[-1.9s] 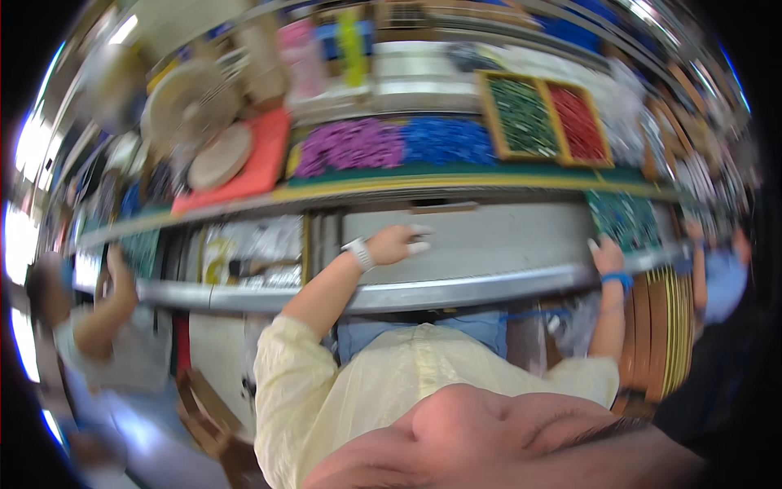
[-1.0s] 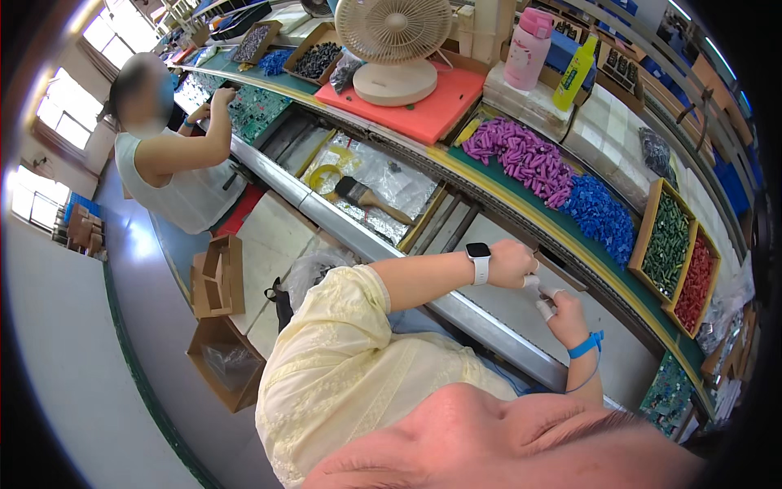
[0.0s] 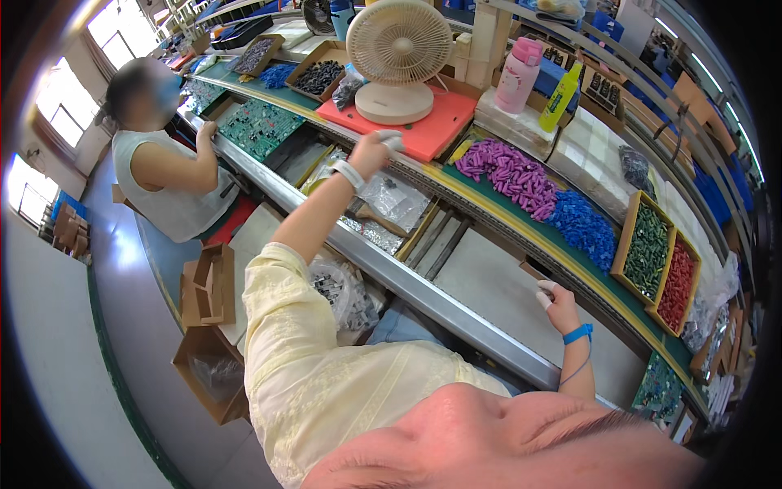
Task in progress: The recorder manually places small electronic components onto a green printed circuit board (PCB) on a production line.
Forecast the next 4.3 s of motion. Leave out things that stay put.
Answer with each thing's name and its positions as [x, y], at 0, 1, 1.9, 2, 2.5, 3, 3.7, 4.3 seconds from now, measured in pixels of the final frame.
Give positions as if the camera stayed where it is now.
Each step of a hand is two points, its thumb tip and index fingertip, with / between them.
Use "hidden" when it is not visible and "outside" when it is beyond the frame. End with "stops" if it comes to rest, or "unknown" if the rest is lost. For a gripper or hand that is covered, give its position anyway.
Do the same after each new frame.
green circuit board: [259, 127] [259, 127] [259, 127] [259, 127] [259, 127] [259, 127] [310, 160] [307, 159]
left hand: [396, 143]/[400, 137] [314, 104]/[312, 100] [333, 108]/[325, 101] [332, 107]/[325, 101] [341, 106]/[331, 98] [341, 110]/[330, 100] [264, 131]/[259, 130] [251, 153]/[251, 143]
right hand: [538, 295]/[539, 285] [554, 289]/[554, 282] [551, 294]/[552, 287] stops

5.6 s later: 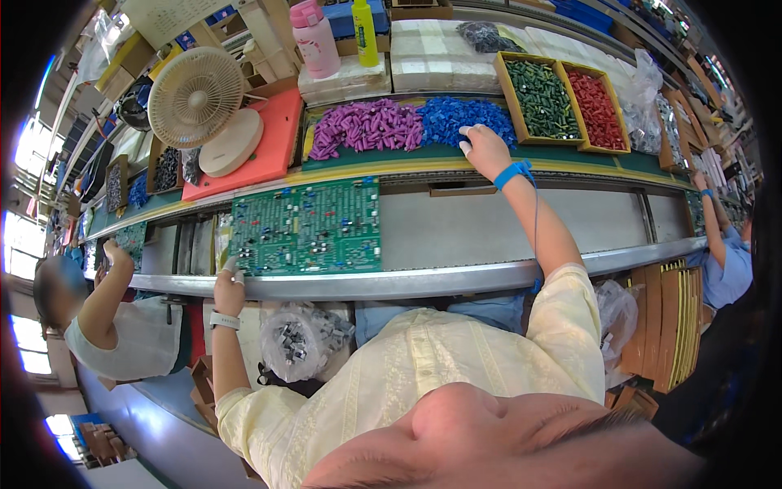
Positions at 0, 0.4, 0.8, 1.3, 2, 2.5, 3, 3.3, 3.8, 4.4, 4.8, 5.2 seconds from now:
green circuit board: [305, 227] [364, 223] [403, 221] stops
left hand: [237, 273]/[234, 257] [291, 273]/[288, 254] [343, 226]/[343, 219] [451, 157]/[454, 152] [430, 196]/[428, 186] [432, 205]/[432, 198] [434, 207]/[433, 203] [437, 206]/[435, 205] [438, 206]/[435, 203] [440, 209]/[438, 206] [423, 177]/[420, 170] [384, 145]/[375, 137]
right hand: [462, 143]/[462, 133] [456, 144]/[456, 135] [469, 150]/[469, 147] [463, 172]/[461, 166] [449, 205]/[443, 199] [450, 207]/[444, 202] [452, 208]/[448, 204] [467, 157]/[464, 152] [467, 151]/[465, 146] [456, 177]/[449, 170] [453, 187]/[446, 181] [445, 200]/[439, 196]

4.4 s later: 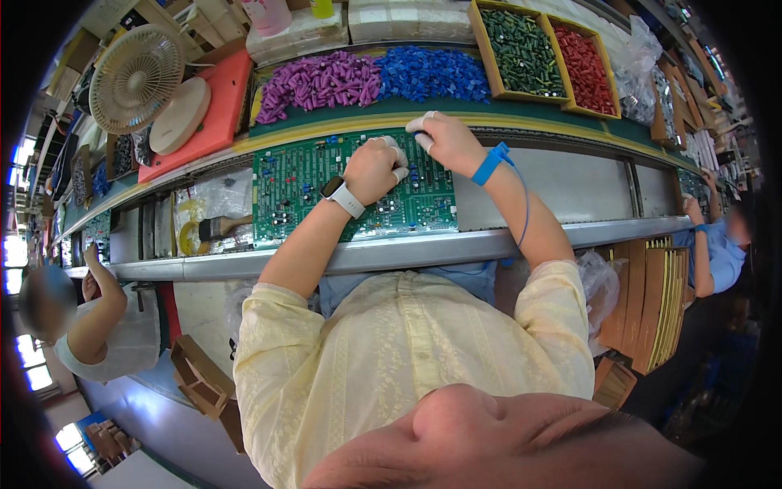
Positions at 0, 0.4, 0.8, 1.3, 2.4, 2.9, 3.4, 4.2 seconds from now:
purple capacitor: hidden hidden hidden [330, 86] [357, 207] [364, 227] stops
red capacitor: hidden hidden hidden hidden [577, 82] [548, 91] [468, 197] [454, 209]
left hand: [403, 171]/[399, 168] [383, 136]/[379, 128] [342, 102]/[332, 94] [329, 99]/[327, 94] [352, 211]/[355, 200] [360, 228]/[361, 219] [365, 229]/[366, 222] [325, 126]/[314, 119]
right hand: [420, 135]/[412, 128] [417, 147]/[409, 140] [408, 160]/[402, 155] [413, 161]/[402, 155] [570, 86]/[575, 79] [547, 92]/[547, 82] [477, 204]/[468, 188] [461, 214]/[456, 206]

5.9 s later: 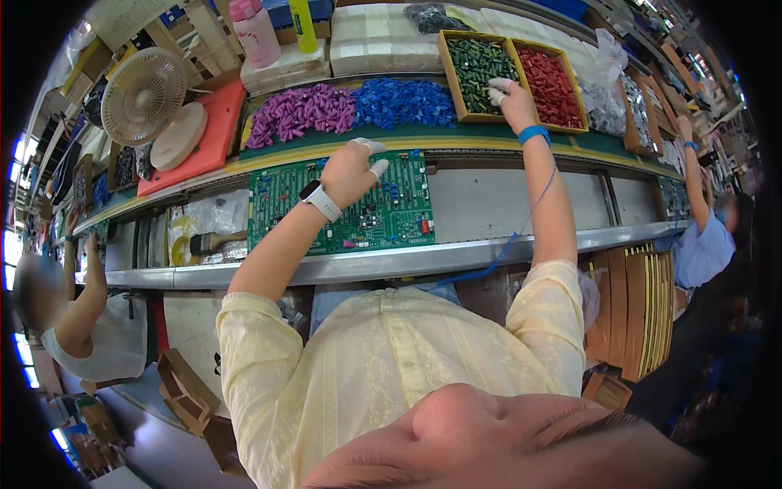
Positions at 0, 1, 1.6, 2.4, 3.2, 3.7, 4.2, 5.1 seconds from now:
small black and silver component: hidden hidden hidden hidden hidden hidden [314, 231] [353, 232]
left hand: [382, 164]/[381, 148] [365, 213]/[366, 205] [371, 220]/[376, 212] [222, 317]/[219, 315] [243, 314]/[241, 316] [229, 325]/[226, 318] [306, 236]/[308, 217] [344, 241]/[354, 232]
right hand: [489, 92]/[487, 86] [402, 190]/[393, 175] [394, 207]/[387, 200] [394, 206]/[392, 200] [566, 305]/[571, 300] [574, 318]/[576, 314] [568, 323]/[568, 320] [585, 315]/[583, 310]

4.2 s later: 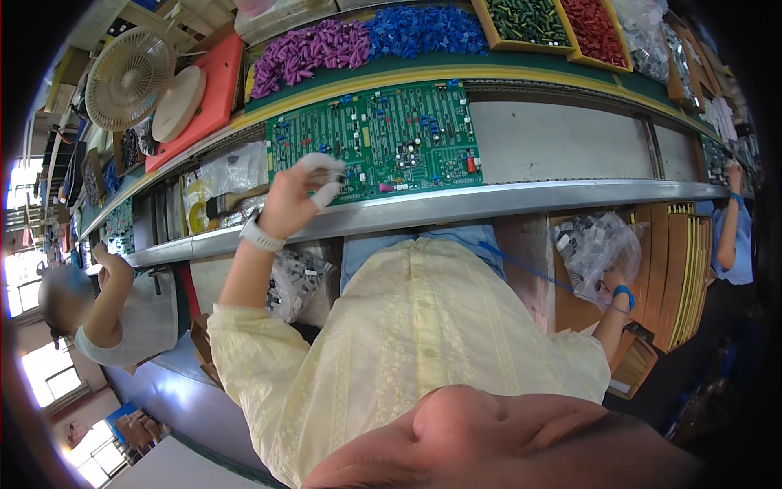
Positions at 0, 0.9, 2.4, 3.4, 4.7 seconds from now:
green circuit board: [373, 142] [373, 142] [375, 146] [403, 140] [407, 138]
small black and silver component: [337, 177] [382, 165] [415, 168] stops
left hand: [330, 182]/[330, 161] [373, 183]/[384, 173] [273, 183]/[258, 147] [304, 187]/[296, 152] [341, 93]/[343, 82]
right hand: [605, 273]/[605, 269] [625, 269]/[623, 263] [464, 160]/[453, 139] [420, 67]/[424, 61] [375, 126]/[373, 123]

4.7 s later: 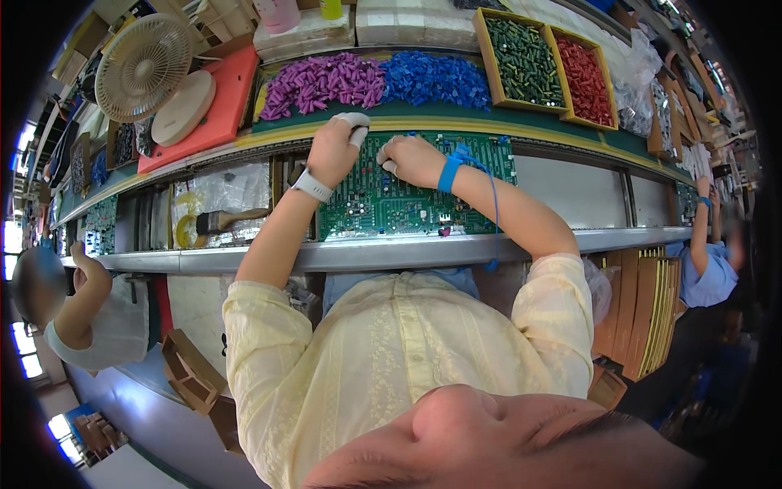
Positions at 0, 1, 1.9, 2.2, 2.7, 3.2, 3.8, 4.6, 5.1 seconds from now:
purple capacitor: hidden hidden hidden hidden [321, 97] [324, 154] [329, 194] [337, 224] [343, 230]
small blue component: hidden hidden [415, 92] [379, 158] [382, 166] [384, 166] [386, 166] [389, 172] [389, 172]
left hand: [362, 130]/[365, 119] [374, 171]/[376, 167] [324, 109]/[324, 100] [320, 108]/[319, 102] [316, 102]/[318, 90] [327, 159]/[327, 145] [329, 201]/[330, 186] [332, 230]/[332, 218] [339, 233]/[340, 226]
right hand: [387, 168]/[385, 163] [403, 137]/[401, 130] [414, 98]/[417, 90] [387, 162]/[380, 157] [388, 163]/[381, 160] [389, 163]/[383, 160] [391, 163]/[385, 160] [475, 85]/[466, 73] [580, 105]/[584, 99]

